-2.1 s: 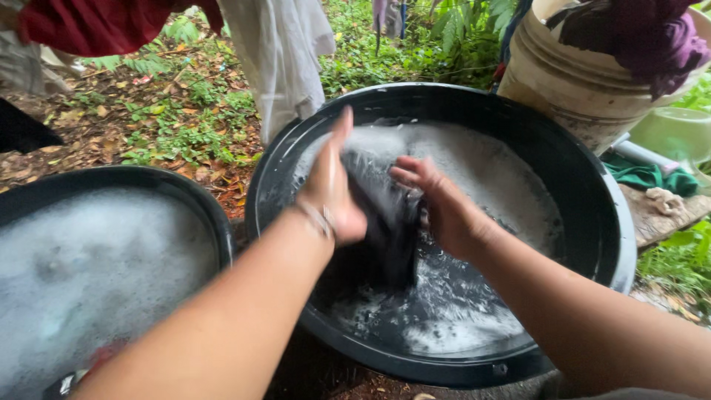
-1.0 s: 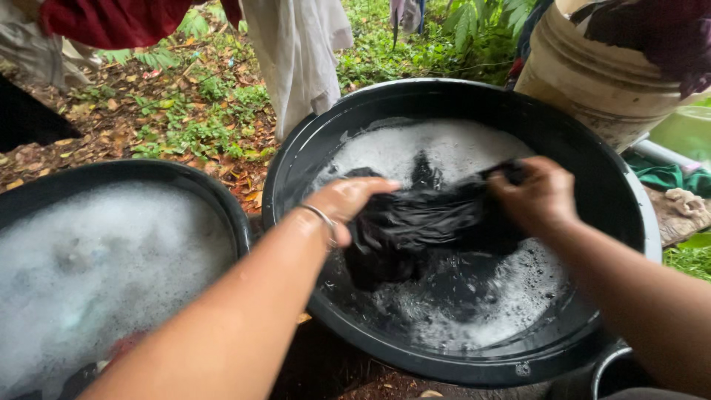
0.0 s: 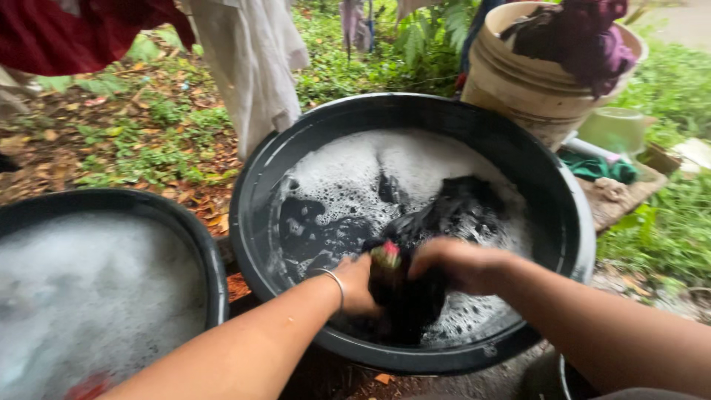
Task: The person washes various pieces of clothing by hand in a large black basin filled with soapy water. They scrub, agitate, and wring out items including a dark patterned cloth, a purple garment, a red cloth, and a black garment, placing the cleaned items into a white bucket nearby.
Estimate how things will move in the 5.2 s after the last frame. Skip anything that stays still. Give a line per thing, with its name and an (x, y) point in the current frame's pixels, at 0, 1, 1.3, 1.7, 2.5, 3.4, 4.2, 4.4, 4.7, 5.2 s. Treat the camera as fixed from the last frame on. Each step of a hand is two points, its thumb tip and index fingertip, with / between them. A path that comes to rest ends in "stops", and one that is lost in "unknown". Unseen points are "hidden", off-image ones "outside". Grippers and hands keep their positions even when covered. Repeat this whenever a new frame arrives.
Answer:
black garment with teal and white print: (422, 256) (417, 236) (407, 245) (398, 273) (408, 265) (407, 300) (414, 260) (407, 255) (439, 166) (384, 192)
left hand: (386, 317)/(373, 261) (296, 182)/(293, 185) (339, 208)/(339, 195) (356, 260)/(354, 257) (374, 282)/(370, 239) (373, 306)/(372, 284) (410, 196)/(395, 191) (390, 168)/(390, 182) outside (292, 76)/(288, 70)
right hand: (415, 266)/(413, 269) (557, 183)/(551, 164) (487, 202)/(484, 188) (426, 264)/(440, 257) (452, 261)/(420, 215) (429, 275)/(406, 255) (394, 134)/(382, 118) (435, 189)/(419, 137) (475, 290)/(466, 198) (437, 170)/(423, 136)

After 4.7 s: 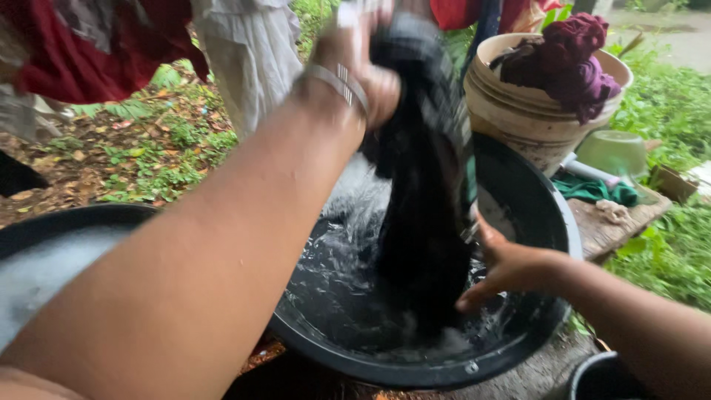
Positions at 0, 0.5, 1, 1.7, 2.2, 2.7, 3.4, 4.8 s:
black garment with teal and white print: (422, 183) (374, 208) (380, 255) (403, 283) (405, 279) (365, 178) (443, 171) (449, 164)
left hand: (375, 19)/(383, 35) (287, 104)/(285, 98) (333, 256)/(340, 225) (352, 322)/(384, 264) (345, 306)/(356, 246) (393, 243)/(370, 202) (440, 152)/(419, 113) (468, 169)/(458, 164)
right hand: (461, 302)/(453, 213) (425, 187)/(412, 156) (443, 250)/(431, 227) (443, 310)/(437, 286) (463, 266)/(460, 259) (405, 88)/(378, 70) (477, 176)/(401, 183) (421, 133)/(387, 142)

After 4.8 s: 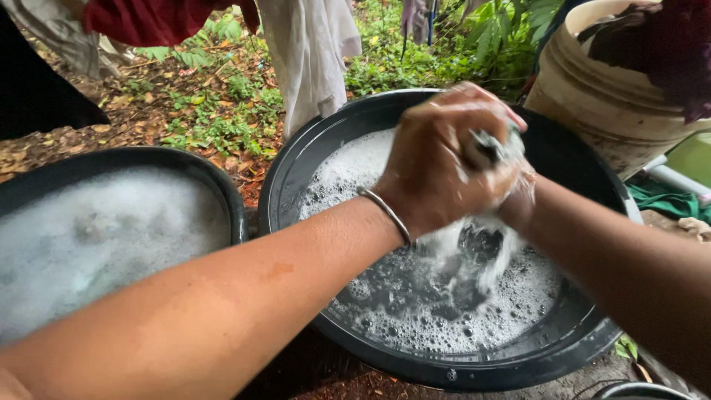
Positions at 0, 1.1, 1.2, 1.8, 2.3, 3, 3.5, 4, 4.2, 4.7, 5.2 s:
black garment with teal and white print: (491, 150) (471, 224) (500, 213) (648, 170) outside outside outside outside outside outside hidden
plain black garment: hidden hidden hidden hidden hidden hidden hidden hidden hidden (465, 186) (411, 222)
left hand: (511, 158)/(500, 150) (535, 284)/(523, 286) (546, 276)/(537, 279) (574, 104)/(576, 125) (594, 117)/(588, 133) (474, 158)/(473, 165) (464, 236)/(458, 186) (418, 293)/(417, 273) (442, 291)/(431, 279) (465, 35)/(473, 56) (319, 88)/(315, 94)
right hand: (465, 110)/(426, 117) (440, 200)/(442, 190) (461, 185)/(460, 187) outside/(705, 147) outside outside (548, 200)/(539, 196) (520, 220)/(512, 220) (503, 217)/(492, 221) (468, 193)/(449, 231) (479, 219)/(464, 202)

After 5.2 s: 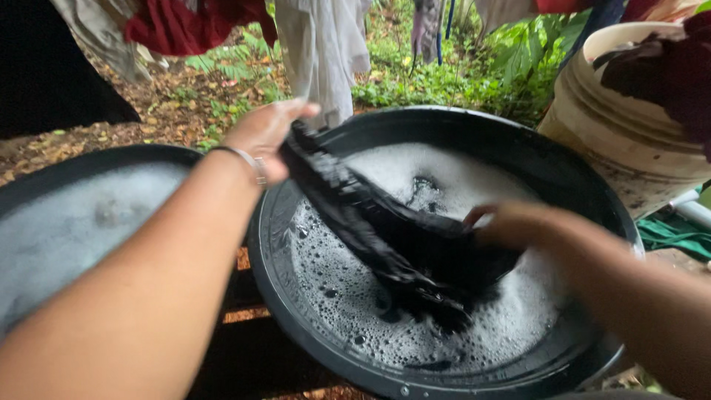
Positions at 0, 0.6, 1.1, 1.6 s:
plain black garment: (400, 239) (409, 250) (419, 280) (398, 217)
left hand: (313, 102)/(310, 107) (355, 204)/(345, 177) (386, 268)/(363, 250) (346, 188)/(373, 200)
right hand: (475, 243)/(464, 225) (458, 218)/(446, 200) (453, 270)/(448, 224) (392, 203)/(394, 177)

